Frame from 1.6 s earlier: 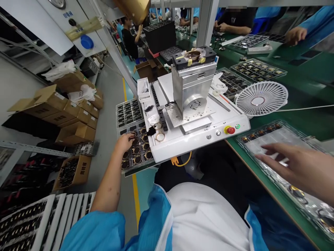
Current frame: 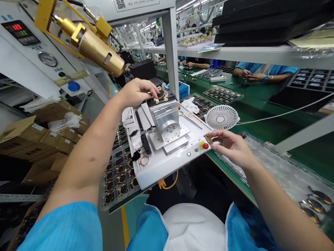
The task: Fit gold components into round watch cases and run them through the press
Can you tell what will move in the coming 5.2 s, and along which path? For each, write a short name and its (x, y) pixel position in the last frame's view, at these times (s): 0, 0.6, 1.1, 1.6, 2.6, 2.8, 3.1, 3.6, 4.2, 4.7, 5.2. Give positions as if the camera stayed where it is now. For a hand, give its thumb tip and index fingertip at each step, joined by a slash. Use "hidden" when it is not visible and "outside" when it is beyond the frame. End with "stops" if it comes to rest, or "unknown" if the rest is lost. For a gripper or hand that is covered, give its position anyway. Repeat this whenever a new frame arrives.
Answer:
round rose-gold watch case: (208, 140) (213, 154) (211, 157) (211, 157) (196, 180) (194, 181) (189, 182) (199, 191) (183, 182) (191, 190) (194, 192)
round black and gold component: (322, 197) (322, 197) (322, 197) (322, 197) (323, 191) (321, 192) (322, 191) (212, 165) (194, 164) (198, 171) (206, 164)
left hand: (153, 98)/(157, 100) (158, 103)/(159, 100) (161, 116)/(160, 101) (177, 165)/(177, 155) (194, 182)/(192, 173) (191, 183)/(190, 174) (188, 183)/(187, 175) (199, 203)/(198, 172) (178, 186)/(182, 167) (191, 198)/(184, 170) (194, 199)/(191, 174)
right hand: (209, 145)/(208, 137) (212, 158)/(211, 152) (208, 159)/(209, 144) (208, 161)/(208, 143) (301, 186)/(312, 186) (309, 191)/(312, 190) (317, 189)/(315, 185) (201, 170)/(194, 164) (187, 140)/(189, 141) (181, 168)/(180, 162) (190, 165)/(185, 164)

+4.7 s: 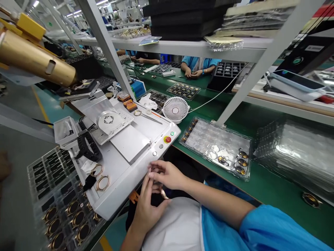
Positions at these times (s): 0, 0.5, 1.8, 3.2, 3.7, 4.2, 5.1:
round rose-gold watch case: (163, 193) (166, 194) (157, 187) (155, 189) (149, 184) (148, 186) (180, 172)
round black and gold component: (156, 178) (162, 166) (154, 189) (155, 190) (147, 185) (144, 188) (177, 173)
left hand: (166, 199)/(153, 175) (169, 199)/(161, 176) (160, 200)/(151, 179) (159, 200)/(148, 184) (152, 192)/(144, 178) (156, 191)/(133, 173) (169, 192)/(156, 174)
right hand: (147, 176)/(147, 167) (157, 167)/(153, 167) (153, 193)/(163, 183) (149, 198)/(157, 181) (144, 190)/(154, 180) (144, 151)/(154, 151) (178, 172)/(183, 173)

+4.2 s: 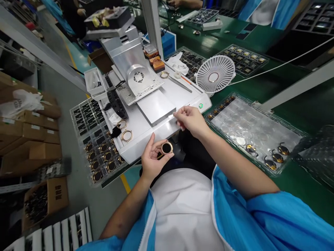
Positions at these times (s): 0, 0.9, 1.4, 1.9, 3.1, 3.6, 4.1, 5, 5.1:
round rose-gold watch case: (166, 148) (198, 146) hidden hidden hidden hidden outside stops
round rose-gold watch case: (106, 14) (106, 14) (106, 14) (106, 14) (214, 92) (198, 124) (189, 145) (180, 150) (180, 151)
round rose-gold watch case: hidden hidden hidden (105, 137) hidden (108, 6) stops
round black and gold component: (166, 148) (198, 146) hidden hidden hidden hidden outside stops
left hand: (172, 155)/(153, 133) (184, 159)/(175, 140) (121, 144)/(121, 137) (109, 136)/(110, 131) unknown
right hand: (167, 115)/(178, 118) (200, 144)/(204, 147) unknown

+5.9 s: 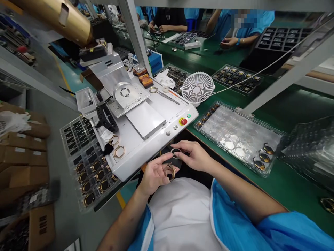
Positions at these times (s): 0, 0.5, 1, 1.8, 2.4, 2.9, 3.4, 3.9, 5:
round rose-gold watch case: (169, 172) (160, 165) (164, 171) (174, 172) (164, 165) (165, 166) (165, 166) (162, 164) (160, 158)
round black and gold component: (176, 152) (166, 149) (154, 146) (173, 148) (174, 157) (165, 166) (166, 166) (162, 164) (159, 158)
left hand: (168, 181)/(171, 155) (157, 170)/(164, 151) (169, 177)/(154, 149) (177, 179)/(175, 158) (168, 174)/(160, 153) (169, 177)/(159, 158) (169, 177)/(159, 158) (166, 170)/(158, 156) (165, 164)/(150, 147)
right hand: (175, 154)/(169, 147) (167, 141)/(168, 142) (161, 133)/(164, 131) (167, 155)/(171, 151) (169, 156)/(175, 157) (164, 169)/(170, 160) (163, 168)/(169, 158) (155, 165)/(167, 162) (156, 159)/(166, 158)

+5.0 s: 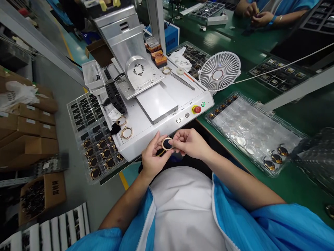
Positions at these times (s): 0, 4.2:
left hand: (173, 150)/(159, 131) (82, 140)/(78, 133)
right hand: (165, 143)/(174, 145) (157, 10)/(160, 2)

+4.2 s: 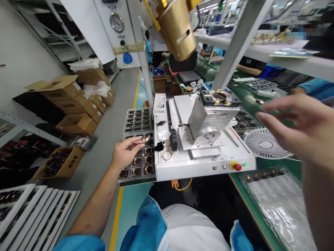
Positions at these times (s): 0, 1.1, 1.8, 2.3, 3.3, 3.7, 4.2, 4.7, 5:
round rose-gold watch case: (220, 96) (288, 162) (244, 180) (241, 176) (226, 189) (226, 190) (240, 193) (258, 197) (271, 205)
round rose-gold watch case: (146, 139) (234, 92) (242, 89) stops
round black and gold component: hidden hidden outside outside outside outside outside (285, 194) (280, 186)
left hand: (143, 144)/(141, 138) (225, 91)/(216, 95) (220, 123)/(221, 98) (221, 162)/(228, 150) (232, 195)/(224, 183) (232, 196)/(223, 184) unknown
right hand: (252, 107)/(254, 103) (287, 167)/(286, 157) (240, 180)/(243, 164) (234, 179)/(239, 162) unknown

